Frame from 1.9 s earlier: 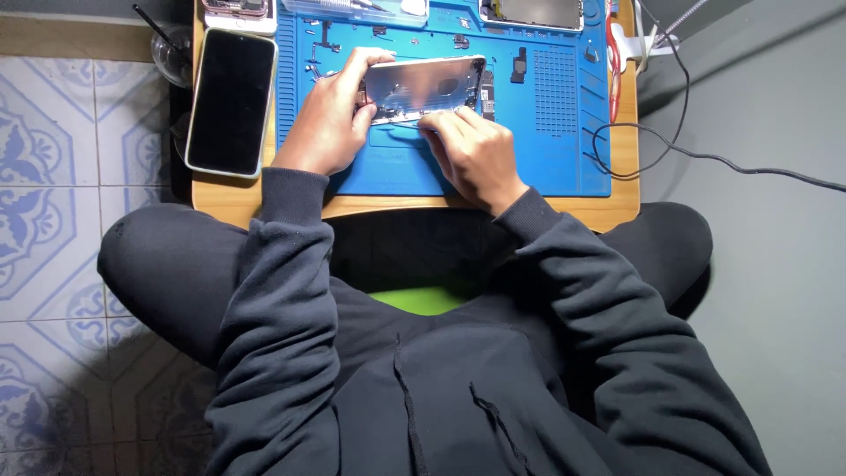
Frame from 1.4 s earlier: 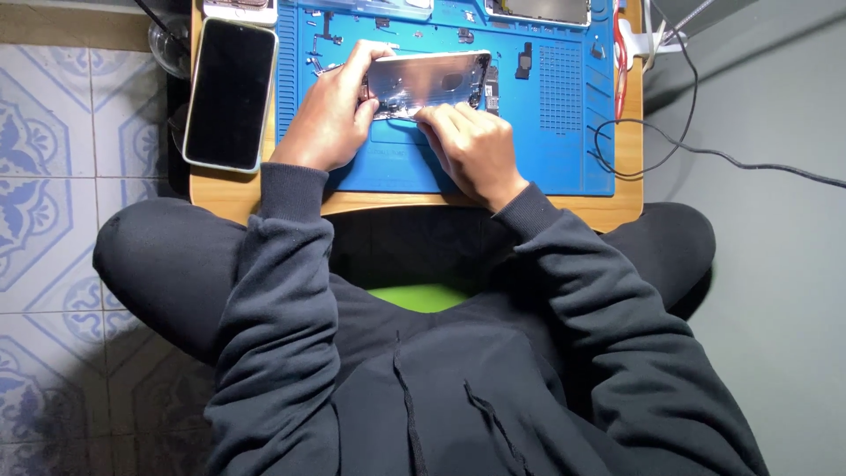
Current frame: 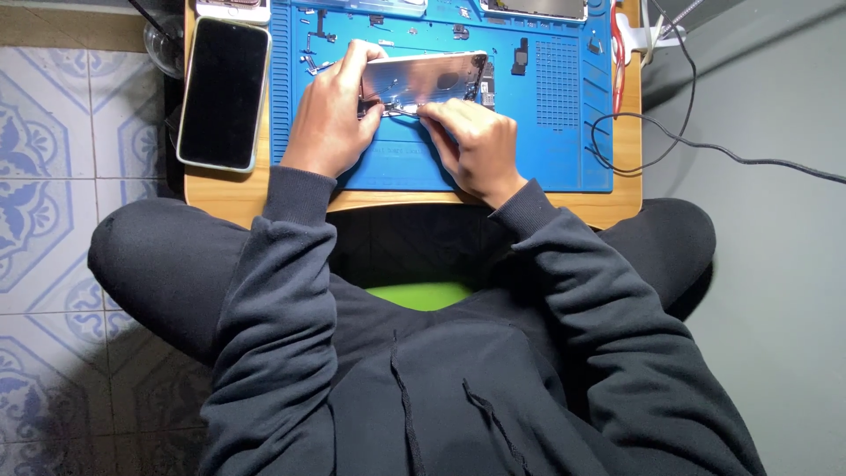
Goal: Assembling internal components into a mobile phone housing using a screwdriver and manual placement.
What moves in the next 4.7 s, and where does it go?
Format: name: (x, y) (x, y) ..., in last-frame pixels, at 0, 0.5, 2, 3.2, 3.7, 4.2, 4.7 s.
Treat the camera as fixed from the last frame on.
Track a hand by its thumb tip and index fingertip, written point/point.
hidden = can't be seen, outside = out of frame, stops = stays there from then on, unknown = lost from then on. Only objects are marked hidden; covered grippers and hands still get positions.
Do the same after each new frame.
metal tweezers: (415, 112) (415, 112) outside outside outside (562, 46) (492, 129)
right hand: (424, 119)/(420, 112) (424, 118)/(418, 112) outside outside outside (519, 30)/(504, 46) (469, 128)/(469, 129)

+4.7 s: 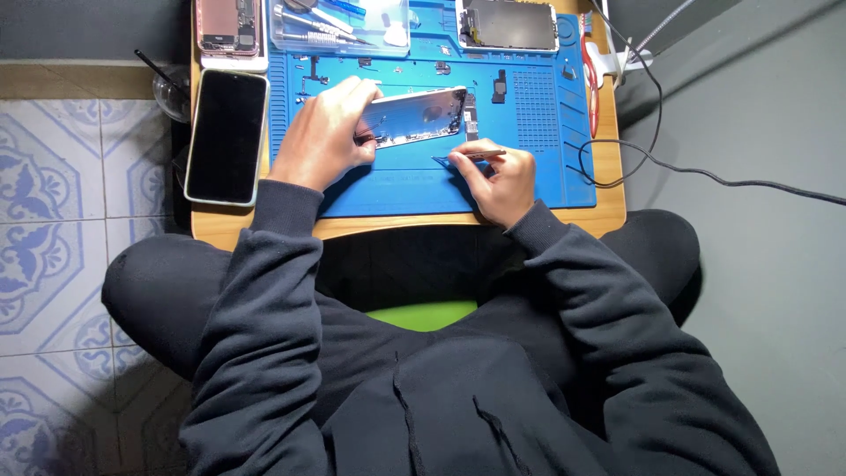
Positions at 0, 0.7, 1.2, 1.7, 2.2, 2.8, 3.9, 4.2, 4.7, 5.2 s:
metal tweezers: (476, 155) (461, 169) (493, 148) (531, 141) (521, 154) (520, 155) (495, 166) (429, 149) (420, 149) (418, 150)
right hand: (454, 154)/(454, 156) (438, 165)/(437, 157) (466, 146)/(463, 153) (508, 136)/(506, 143) (503, 150)/(503, 153) (499, 151)/(499, 154) (473, 162)/(472, 165) (410, 152)/(414, 150) (400, 154)/(404, 149) (398, 154)/(401, 149)

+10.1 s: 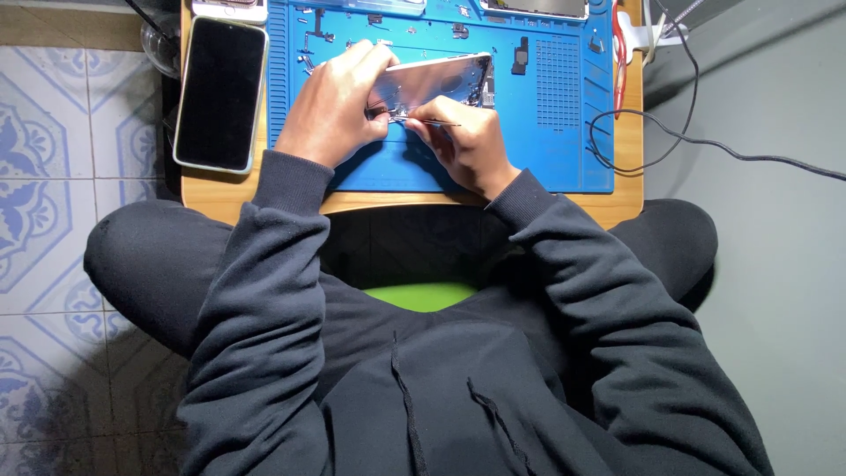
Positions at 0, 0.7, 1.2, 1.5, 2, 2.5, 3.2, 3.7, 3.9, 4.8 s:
silver phone housing: (426, 83) (425, 85) (427, 89) (429, 89) (430, 90) (431, 89) (411, 96) (422, 92) stops
metal tweezers: (431, 122) (433, 123) (589, 59) (595, 52) (579, 50) (574, 54) (568, 71) stops
blue screwdriver: hidden hidden hidden outside outside outside outside outside (480, 78) (425, 109)
right hand: (410, 125)/(415, 120) (411, 125)/(414, 121) (594, 64)/(589, 25) (597, 52)/(599, 32) (576, 64)/(579, 53) (568, 72)/(570, 60) outside outside (470, 79)/(470, 72) (418, 126)/(433, 92)

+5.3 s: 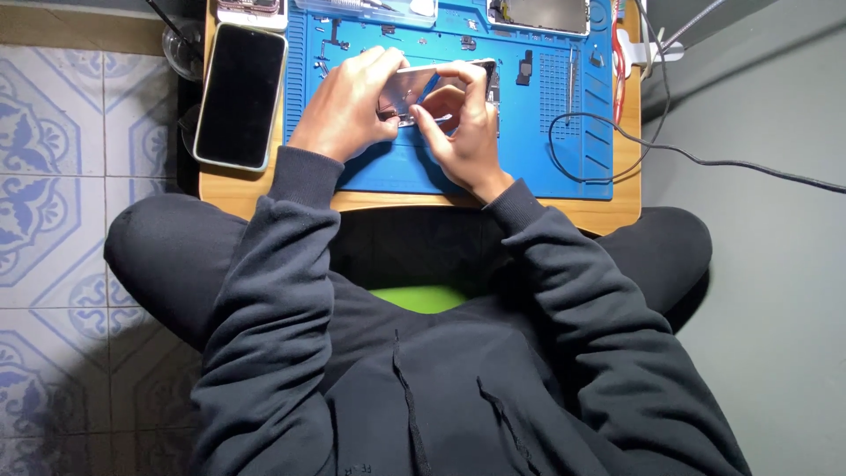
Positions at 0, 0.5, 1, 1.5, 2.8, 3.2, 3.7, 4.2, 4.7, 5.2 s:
blue screwdriver: (427, 90) (425, 91) (425, 92) (425, 93) (458, 41) stops
left hand: (393, 117)/(397, 83) (396, 115)/(399, 81) (393, 114)/(399, 82) (395, 115)/(398, 84) (379, 123)/(418, 64) (372, 121)/(415, 72) (373, 122)/(416, 67) (379, 126)/(420, 64) stops
right hand: (412, 108)/(437, 75) (411, 107)/(436, 76) (409, 109)/(434, 80) (411, 109)/(438, 79) (431, 58)/(482, 27) stops

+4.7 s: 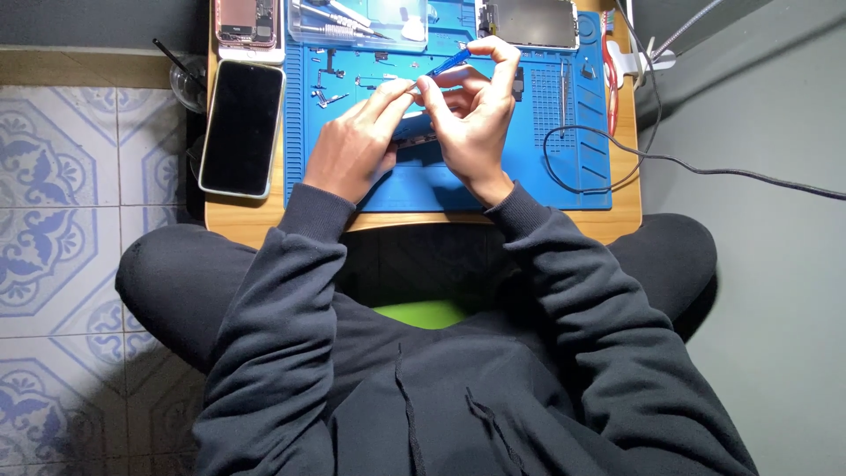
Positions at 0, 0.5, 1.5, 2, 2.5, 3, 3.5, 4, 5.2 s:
silver phone housing: (418, 130) (419, 130) (420, 128) (421, 124) (425, 113) (424, 112) (424, 113) (423, 114) (415, 124)
blue screwdriver: (447, 65) (449, 65) (448, 66) (464, 78) (434, 119) (421, 118) (418, 120) (411, 122) hidden
right hand: (420, 82)/(465, 54) (421, 81)/(468, 54) (420, 82)/(466, 54) (437, 91)/(492, 66) (415, 138)/(448, 110) (406, 137)/(431, 108) (405, 136)/(429, 109) (401, 136)/(421, 111) (395, 106)/(399, 102)

